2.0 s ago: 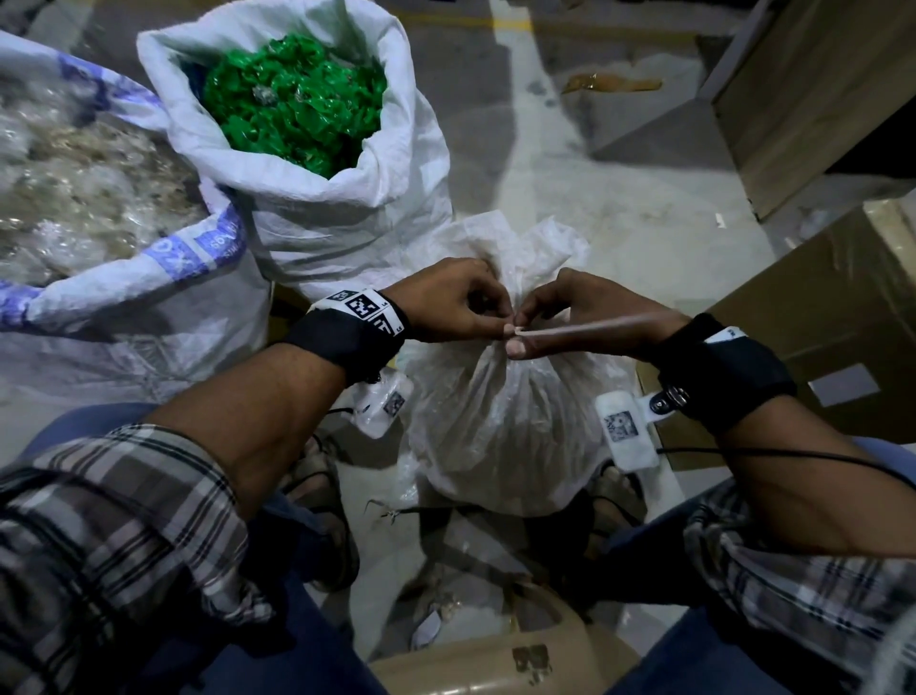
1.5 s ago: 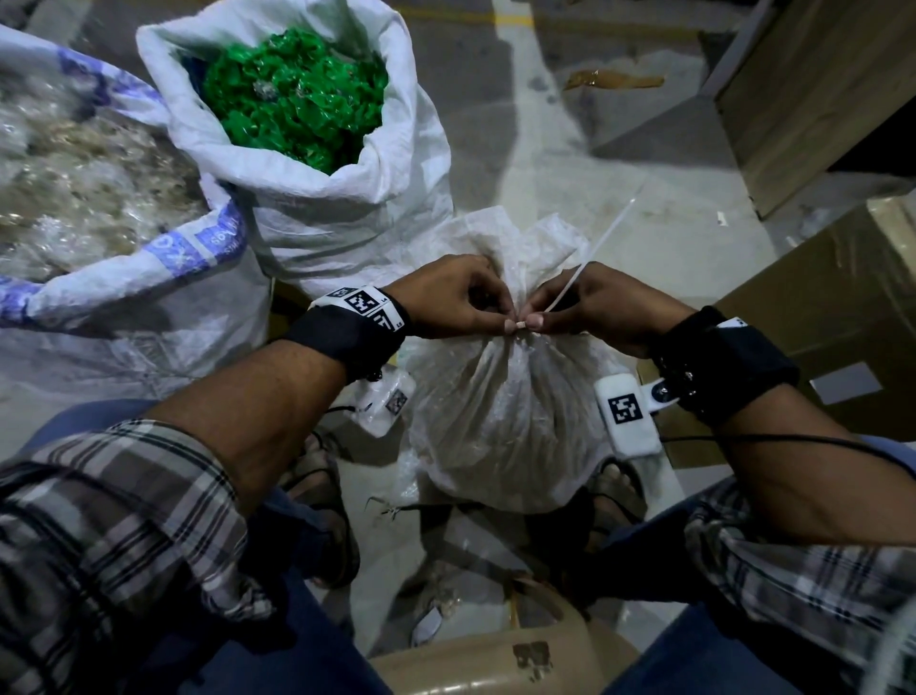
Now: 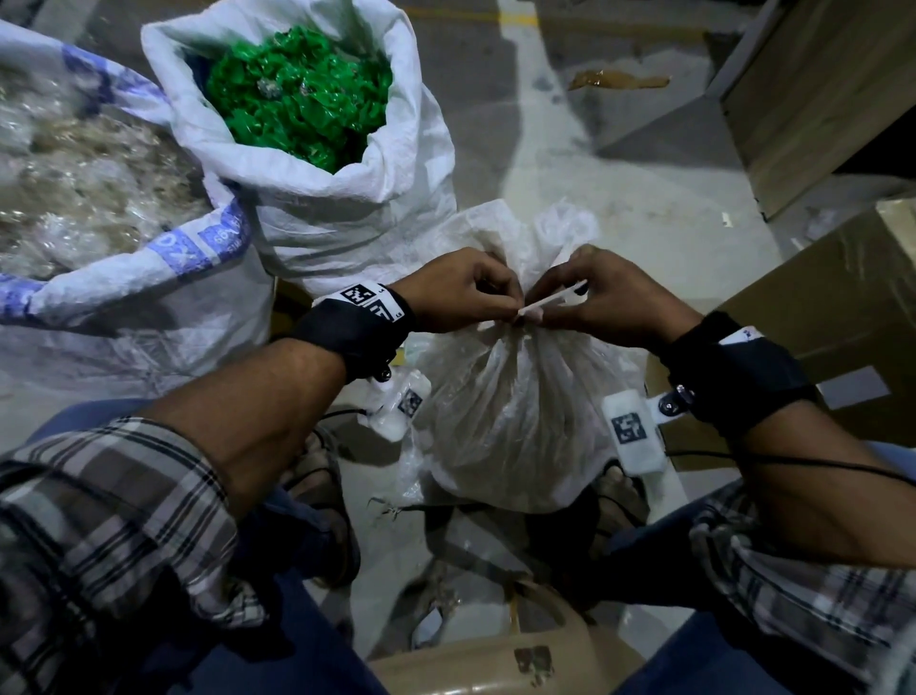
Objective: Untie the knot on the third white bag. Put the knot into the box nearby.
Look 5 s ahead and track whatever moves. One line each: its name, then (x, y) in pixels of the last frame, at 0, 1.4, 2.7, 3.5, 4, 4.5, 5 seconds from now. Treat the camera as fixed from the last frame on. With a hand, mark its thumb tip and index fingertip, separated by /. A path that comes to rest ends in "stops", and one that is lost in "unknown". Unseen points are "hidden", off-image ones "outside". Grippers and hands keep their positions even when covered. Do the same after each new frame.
white zip tie: (541, 302) (558, 296) (575, 229) (588, 187) (713, 115) outside outside
left hand: (513, 311)/(515, 318) (517, 313)/(524, 318) (520, 292)/(525, 287) (527, 269)/(517, 292) (531, 156)/(528, 203) outside/(903, 278) outside
right hand: (526, 315)/(526, 305) (584, 288)/(597, 293) (583, 212)/(578, 226) (554, 248)/(557, 227) (684, 167)/(730, 106) outside outside

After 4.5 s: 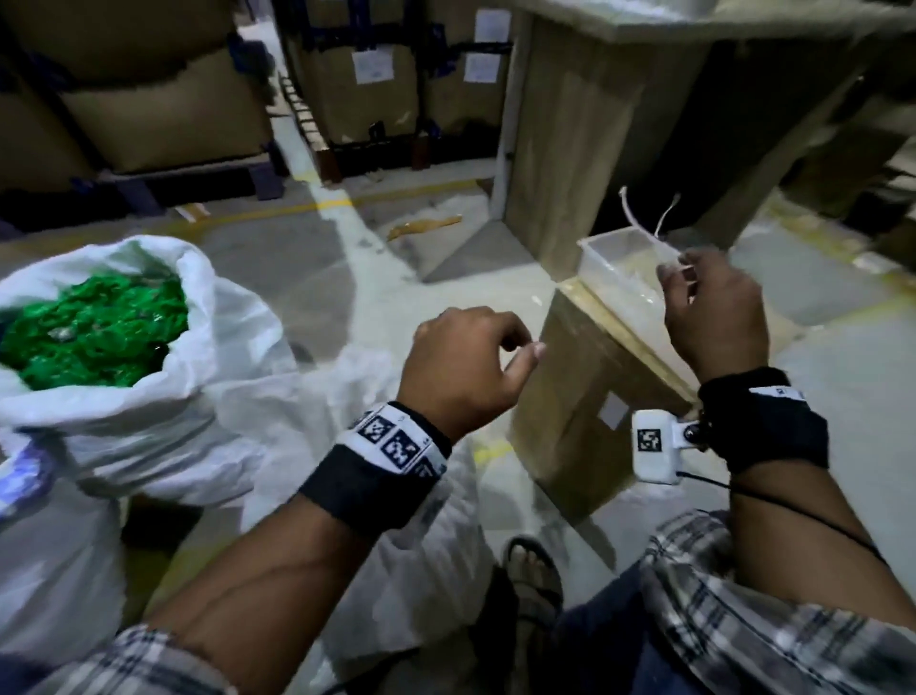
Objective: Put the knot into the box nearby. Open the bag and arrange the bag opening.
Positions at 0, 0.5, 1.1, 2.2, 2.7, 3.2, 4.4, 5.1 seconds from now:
white zip tie: (664, 249) (684, 301) hidden hidden hidden hidden hidden hidden
small white sack of clear plastic scraps: (386, 552) (386, 552) (386, 552) (377, 506) (374, 489) (367, 410) (384, 480) (370, 479)
left hand: (543, 344)/(525, 348) (651, 363)/(674, 309) (604, 347)/(627, 295) (314, 486)/(282, 484) (317, 421)/(275, 383) (223, 352)/(171, 345) (306, 418)/(303, 404) (193, 458)/(182, 456)
right hand: (668, 268)/(679, 266) (703, 328)/(716, 324) (673, 283)/(681, 275) (366, 462)/(377, 445) (368, 406)/(375, 374) (448, 304)/(464, 285) (361, 432)/(398, 382) (375, 443)/(424, 402)

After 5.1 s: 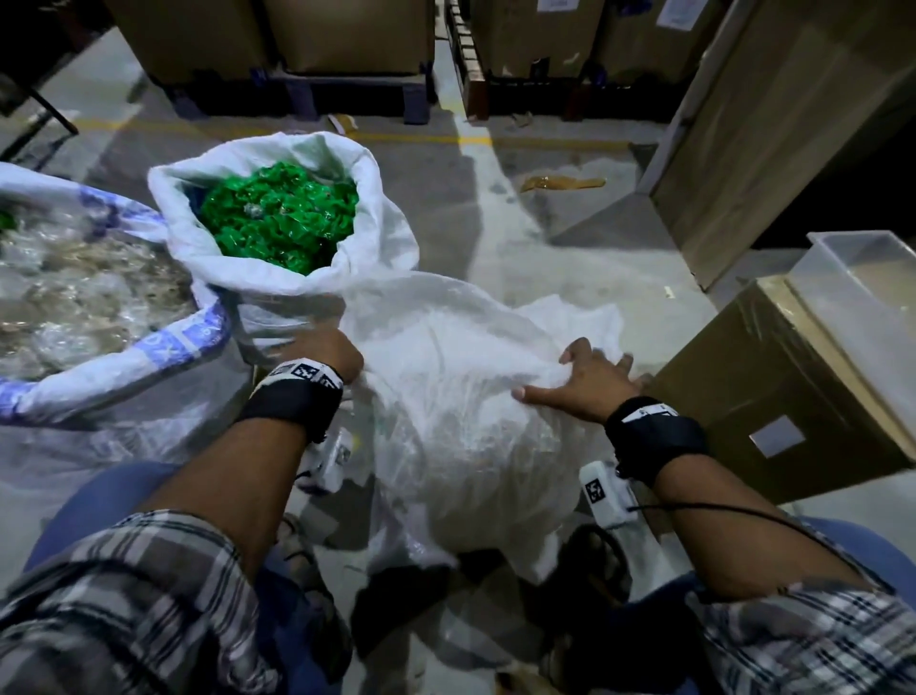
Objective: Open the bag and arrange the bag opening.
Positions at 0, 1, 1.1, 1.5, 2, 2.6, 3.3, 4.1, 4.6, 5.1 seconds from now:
small white sack of clear plastic scraps: (472, 423) (467, 417) (469, 417) (465, 415) (469, 418) (485, 420) (476, 406) (482, 406) (473, 377) (461, 404)
left hand: (346, 355)/(334, 350) (445, 326)/(437, 312) (441, 321)/(437, 313) (429, 313)/(435, 269) (436, 303)/(424, 291) (477, 355)/(445, 348) (430, 324)/(445, 306) (461, 347)/(468, 341) (406, 286)/(421, 274) (402, 334)/(414, 329)
right hand: (518, 392)/(567, 366) (510, 302)/(522, 292) (491, 317)/(489, 281) (501, 309)/(485, 299) (533, 314)/(543, 292) (562, 323)/(595, 338) (552, 332)/(572, 312) (537, 328)/(539, 316) (583, 330)/(594, 306) (504, 376)/(522, 257)

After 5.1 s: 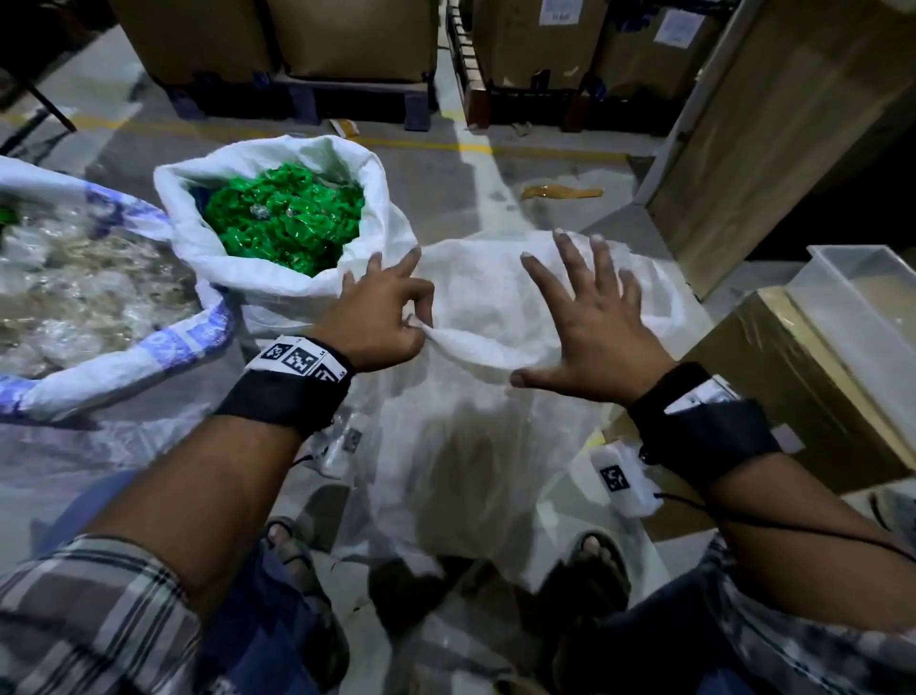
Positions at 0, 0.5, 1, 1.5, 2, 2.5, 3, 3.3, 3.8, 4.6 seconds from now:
small white sack of clear plastic scraps: (472, 408) (463, 413) (476, 405) (457, 407) (462, 393) (454, 397) (447, 410) (455, 407) (445, 414) (465, 403)
left hand: (412, 338)/(425, 333) (413, 323)/(426, 311) (445, 331)/(458, 307) (456, 355)/(453, 347) (483, 336)/(482, 303) (452, 299)/(455, 297) (425, 300)/(461, 278) (466, 317)/(472, 291) (423, 300)/(429, 298) (417, 312)/(436, 301)
right hand: (514, 381)/(533, 264) (519, 392)/(544, 322) (524, 334)/(515, 332) (487, 368)/(482, 326) (531, 309)/(537, 321) (552, 307)/(534, 266) (520, 344)/(505, 308) (568, 298)/(567, 304) (537, 334)/(513, 331) (516, 366)/(512, 313)

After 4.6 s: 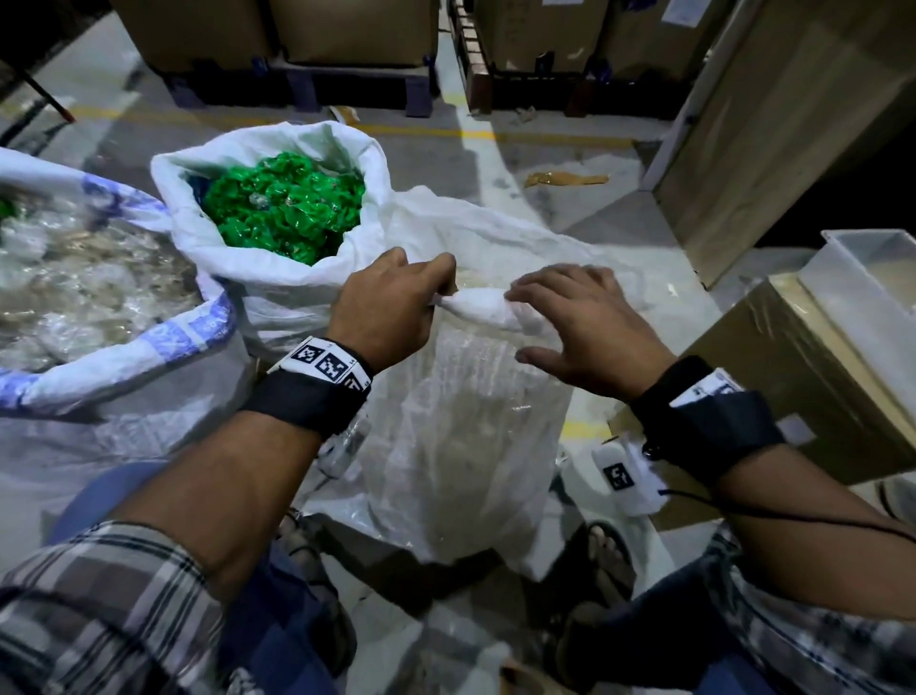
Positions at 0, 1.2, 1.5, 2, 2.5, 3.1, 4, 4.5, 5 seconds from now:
small white sack of clear plastic scraps: (469, 394) (469, 392) (465, 396) (476, 358) (478, 389) (461, 403) (475, 417) (465, 404) (464, 417)
left hand: (420, 302)/(439, 291) (457, 301)/(469, 298) (455, 291)/(469, 288) (407, 236)/(430, 211) (394, 286)/(417, 275) (497, 357)/(490, 329) (499, 369)/(504, 379) (464, 324)/(471, 337) (466, 349)/(475, 362)
right hand: (521, 356)/(517, 302) (605, 344)/(608, 322) (546, 327)/(551, 297) (619, 265)/(610, 234) (564, 350)/(553, 302) (526, 330)/(528, 334) (550, 327)/(572, 340) (582, 311)/(562, 312) (586, 307)/(574, 324)

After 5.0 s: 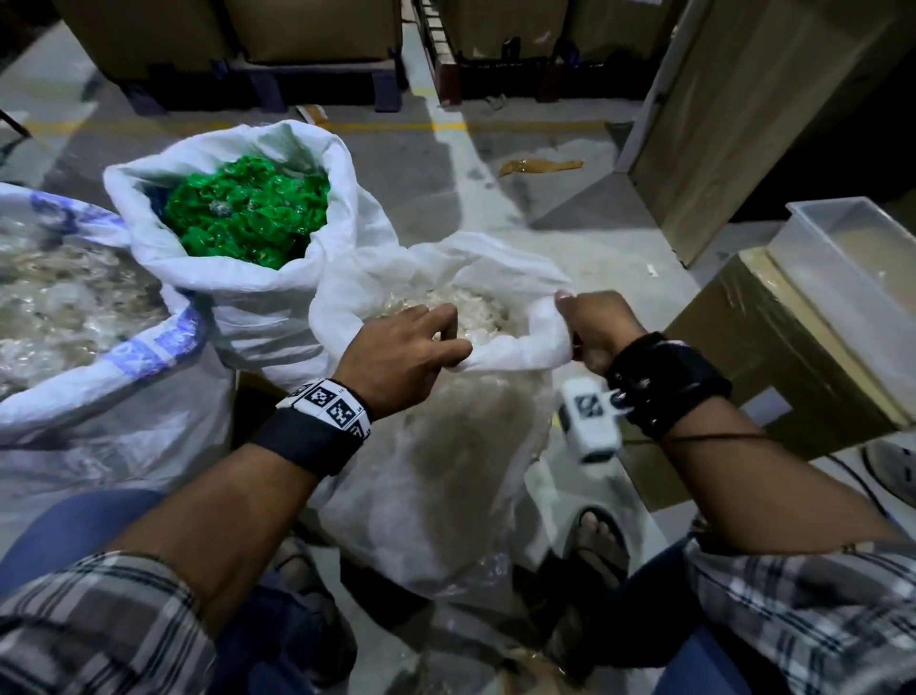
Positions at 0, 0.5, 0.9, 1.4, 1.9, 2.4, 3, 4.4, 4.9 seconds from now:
small white sack of clear plastic scraps: (441, 416) (443, 416) (446, 423) (448, 438) (406, 452) (419, 471) (428, 485) (465, 414) (446, 418)
left hand: (437, 347)/(448, 360) (430, 356)/(441, 362) (444, 382)/(452, 391) (489, 455)/(470, 429) (437, 321)/(447, 317) (391, 321)/(404, 321) (405, 317)/(398, 305) (353, 307)/(371, 314) (354, 332)/(332, 347)
right hand: (558, 295)/(547, 314) (560, 316)/(561, 315) (554, 300)/(555, 310) (565, 301)/(550, 293) (482, 325)/(471, 336) (459, 352)/(480, 345) (473, 319)/(489, 336) (569, 313)/(562, 319) (524, 378)/(553, 395)

